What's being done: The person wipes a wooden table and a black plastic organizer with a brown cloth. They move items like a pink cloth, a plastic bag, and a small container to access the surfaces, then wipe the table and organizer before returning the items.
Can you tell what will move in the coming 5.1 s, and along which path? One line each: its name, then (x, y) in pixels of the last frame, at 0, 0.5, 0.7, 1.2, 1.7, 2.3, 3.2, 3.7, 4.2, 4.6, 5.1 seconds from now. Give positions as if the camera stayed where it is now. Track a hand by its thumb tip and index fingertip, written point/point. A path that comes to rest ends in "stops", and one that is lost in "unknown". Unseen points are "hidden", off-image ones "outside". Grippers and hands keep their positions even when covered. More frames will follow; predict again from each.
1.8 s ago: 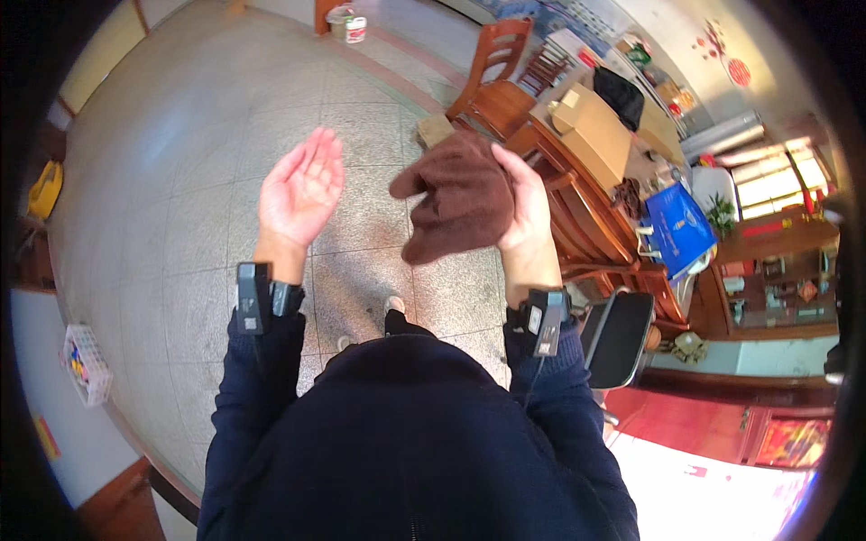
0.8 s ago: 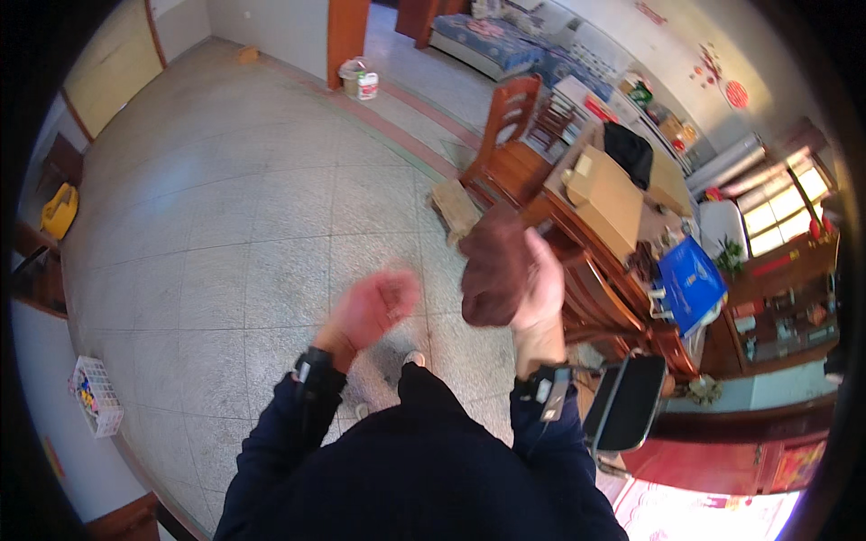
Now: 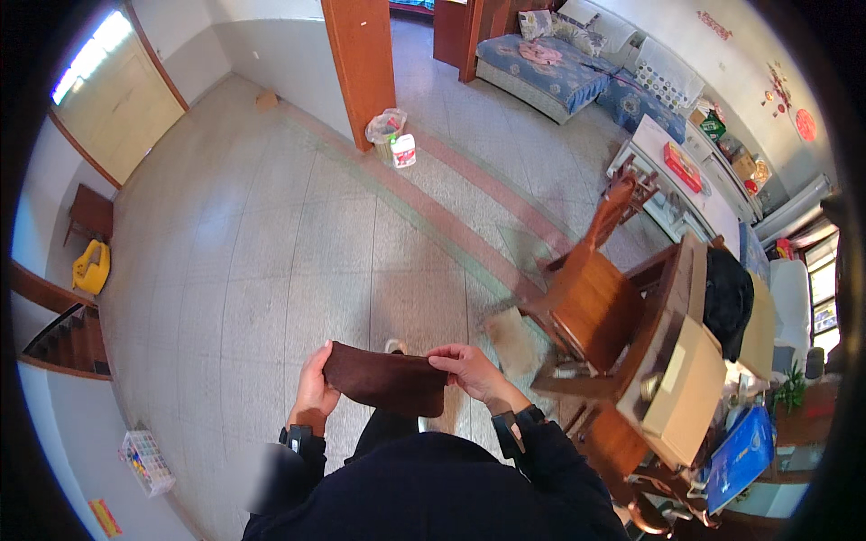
brown cloth: (386, 379) (463, 141) (504, 107) (513, 37) (503, 11) (466, 23) (518, 31) (532, 36) (536, 31) (539, 79) (478, 188)
pink cloth: (540, 53) (540, 53) (540, 53) (540, 53) (540, 53) (540, 53) (542, 35) (557, 53) (524, 56) (501, 73) (415, 185)
left hand: (326, 342)/(337, 345) (455, 123)/(461, 126) (477, 102)/(485, 109) (417, 55)/(421, 54) (444, 13)/(447, 16) (464, 21)/(466, 23) (525, 33)/(525, 32) (541, 40)/(543, 45) (540, 34)/(537, 37) (530, 83)/(533, 90) (485, 205)/(484, 217)
right hand: (431, 359)/(428, 355) (478, 149)/(478, 147) (505, 95)/(494, 98) (517, 32)/(511, 34) (506, 7)/(498, 9) (522, 50)/(522, 53) (551, 19)/(552, 21) (549, 17)/(562, 21) (516, 45)/(533, 45) (496, 54)/(515, 59) (368, 190)/(365, 197)

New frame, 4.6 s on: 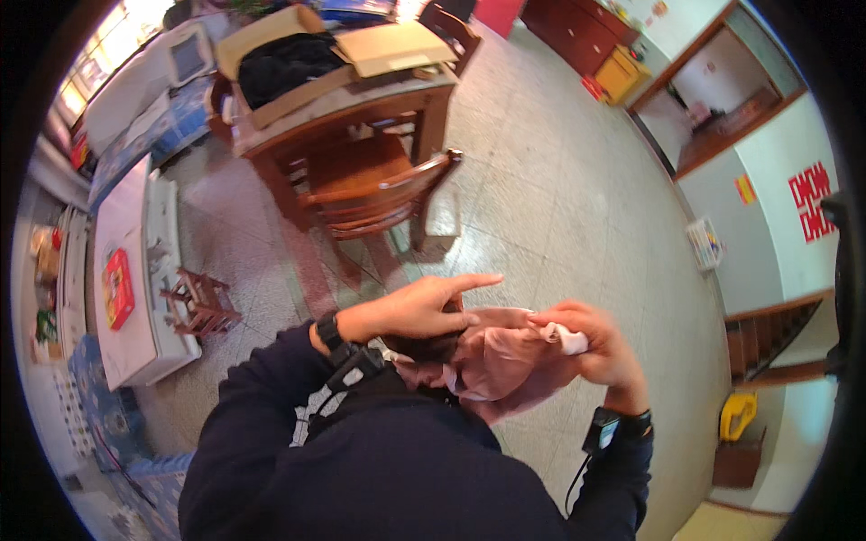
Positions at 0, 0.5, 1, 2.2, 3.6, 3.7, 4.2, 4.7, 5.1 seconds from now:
brown cloth: (422, 348) (578, 199) (619, 115) (515, 95) (456, 456) (443, 493) outside outside hidden
pink cloth: (507, 361) (629, 207) (618, 85) (440, 52) hidden hidden hidden hidden hidden
left hand: (471, 321)/(501, 274) (585, 175)/(578, 178) (626, 83)/(626, 86) (502, 100)/(496, 94) (472, 484)/(458, 488) (456, 522)/(445, 525) outside outside unknown
right hand: (555, 355)/(536, 323) (670, 176)/(667, 180) (615, 104)/(612, 99) (446, 63)/(437, 63) (445, 448)/(441, 447) (425, 472)/(422, 470) outside outside unknown

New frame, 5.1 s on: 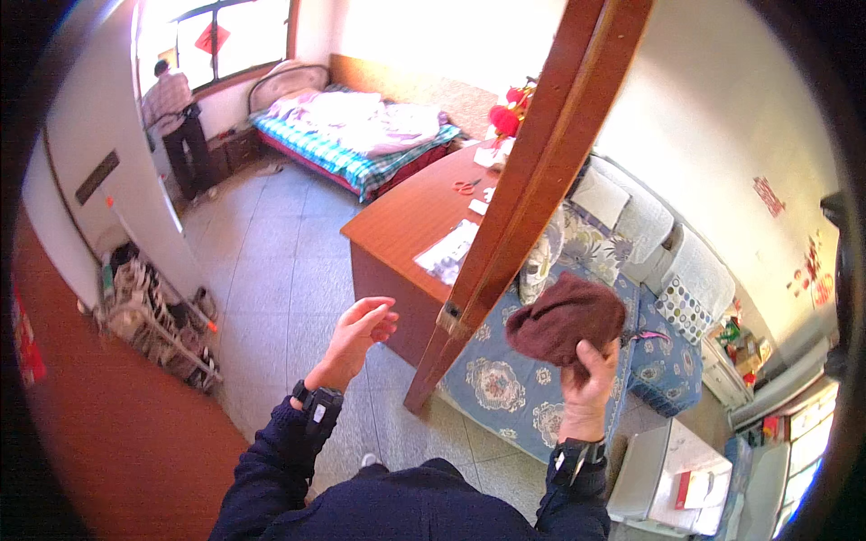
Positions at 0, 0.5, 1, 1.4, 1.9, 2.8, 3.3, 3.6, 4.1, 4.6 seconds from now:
brown cloth: (564, 321) (514, 229) outside hidden outside (524, 239) (493, 304) (501, 286) (548, 301) (538, 315)
left hand: (382, 309)/(390, 303) (466, 236)/(474, 222) (480, 241)/(482, 226) (480, 261)/(484, 230) (473, 257)/(468, 230) (479, 242)/(473, 221) (440, 278)/(430, 252) (443, 282)/(436, 255) (374, 261)/(366, 242) (315, 248)/(322, 246)
right hand: (584, 343)/(596, 304) (504, 263)/(504, 230) (624, 14)/outside unknown

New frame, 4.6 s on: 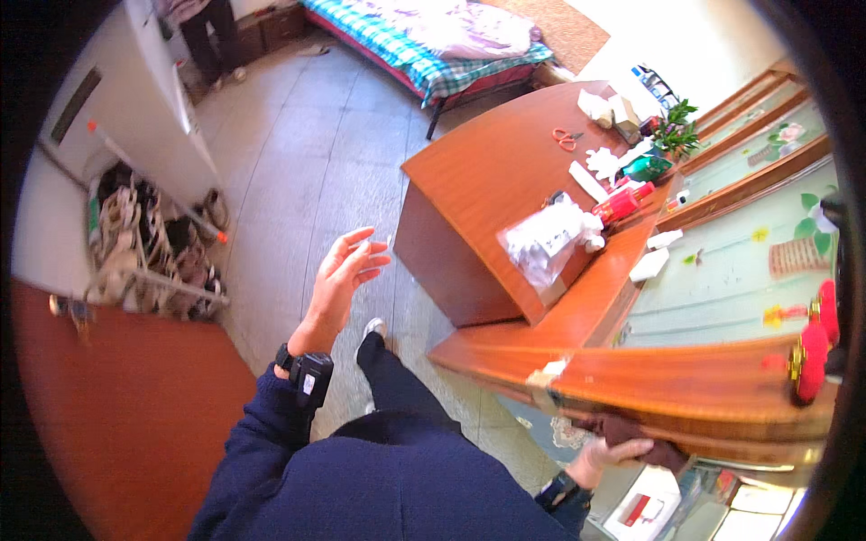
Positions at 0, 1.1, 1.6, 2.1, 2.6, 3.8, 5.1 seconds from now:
brown cloth: (639, 442) (461, 165) (491, 149) (487, 142) (460, 177) (461, 200) (468, 184)
clear plastic bag with white label: (544, 241) (544, 241) (544, 241) (544, 241) (544, 241) (558, 233) (518, 141)
left hand: (364, 247)/(375, 235) (388, 47)/(392, 56) (447, 37)/(448, 45) (519, 84)/(518, 91) (538, 165)/(532, 177) (570, 209)/(567, 216) (509, 100)/(549, 120)
right hand: (653, 442)/(658, 414) (499, 209)/(498, 214) (505, 171)/(500, 186) (482, 164)/(480, 176) (446, 186)/(445, 206) (441, 191)/(461, 214) (512, 155)/(523, 164)

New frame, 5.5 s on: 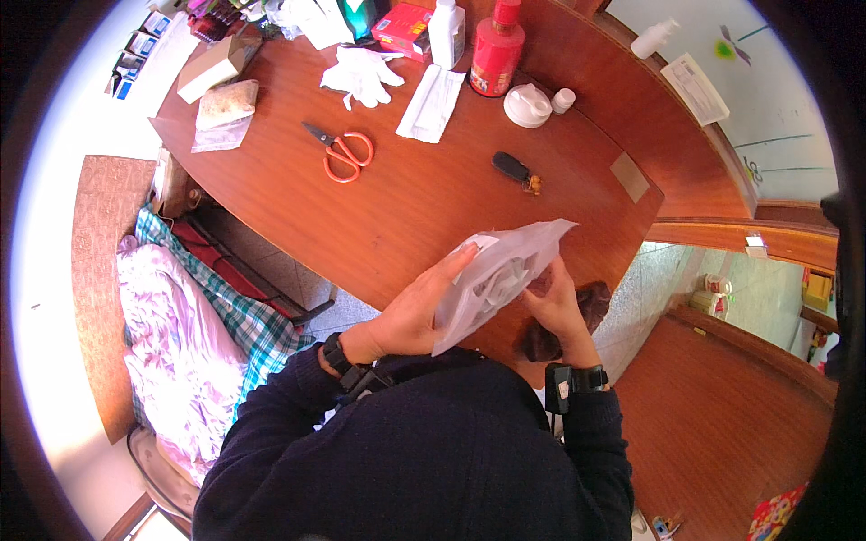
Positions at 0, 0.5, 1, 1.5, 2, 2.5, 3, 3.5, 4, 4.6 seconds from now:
brown cloth: (562, 325) (562, 325) (562, 325) (562, 325) (562, 325) (562, 325) (562, 325) (576, 304) (598, 145) (652, 196)
clear plastic bag with white label: (498, 280) (465, 239) (477, 247) (475, 253) (484, 260) (467, 272) (489, 253) (481, 246) (452, 241) (442, 249)
yellow square paper: (629, 176) (629, 176) (619, 174) (619, 198) (617, 209) (569, 213) (498, 221) (500, 214) (467, 202) (453, 213)
left hand: (471, 328)/(476, 248) (422, 250)/(436, 229) (445, 273)/(464, 241) (445, 280)/(466, 244) (449, 294)/(472, 267) (456, 293)/(481, 273) (451, 263)/(456, 232) (446, 248)/(451, 231) (418, 238)/(420, 222) (403, 249)/(405, 233)
right hand: (511, 284)/(524, 250) (541, 249)/(548, 220) (614, 194)/(624, 187) (629, 212)/(625, 211) (624, 223)/(621, 220) (526, 262)/(522, 252) (585, 280)/(595, 270) (590, 301)/(600, 290) (570, 153)/(577, 137) (635, 193)/(647, 190)

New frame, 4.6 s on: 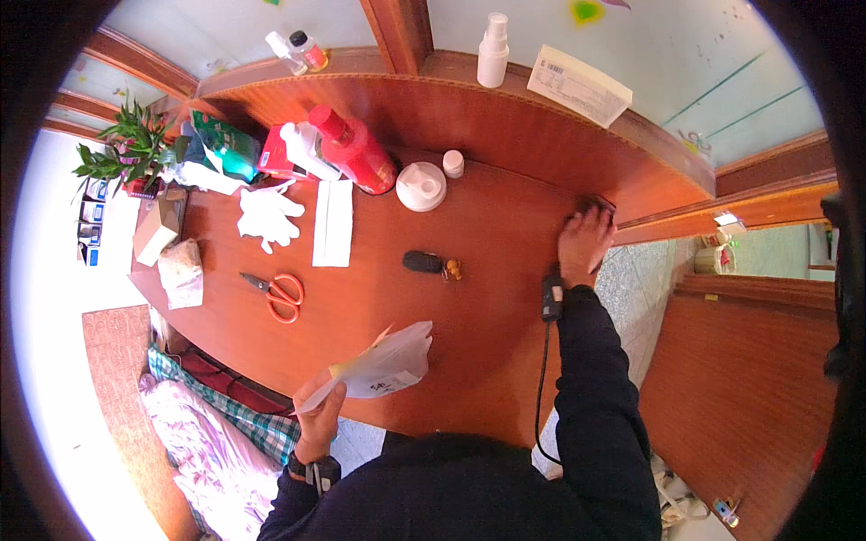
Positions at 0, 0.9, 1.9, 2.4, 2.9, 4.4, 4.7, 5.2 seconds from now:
brown cloth: (593, 216) (483, 384) (536, 399) (535, 394) (537, 395) (371, 383) (201, 350) (140, 308)
clear plastic bag with white label: (382, 368) (368, 363) (558, 235) (583, 197) (583, 203) (583, 203) hidden hidden
yellow square paper: (359, 356) (327, 360) (539, 209) (578, 144) (485, 177) (477, 276) (477, 276) hidden
left hand: (339, 388)/(337, 373) (323, 384)/(319, 367) (513, 218)/(528, 205) (558, 150)/(559, 141) (474, 176)/(468, 172) (211, 400)/(213, 394) (181, 399)/(183, 394) (125, 341)/(128, 337)
right hand: (576, 216)/(590, 205) (484, 412)/(473, 392) (515, 409)/(541, 389) (511, 410)/(537, 390) (517, 408)/(540, 388) (386, 363)/(402, 347) (218, 336)/(217, 317) (146, 282)/(150, 283)

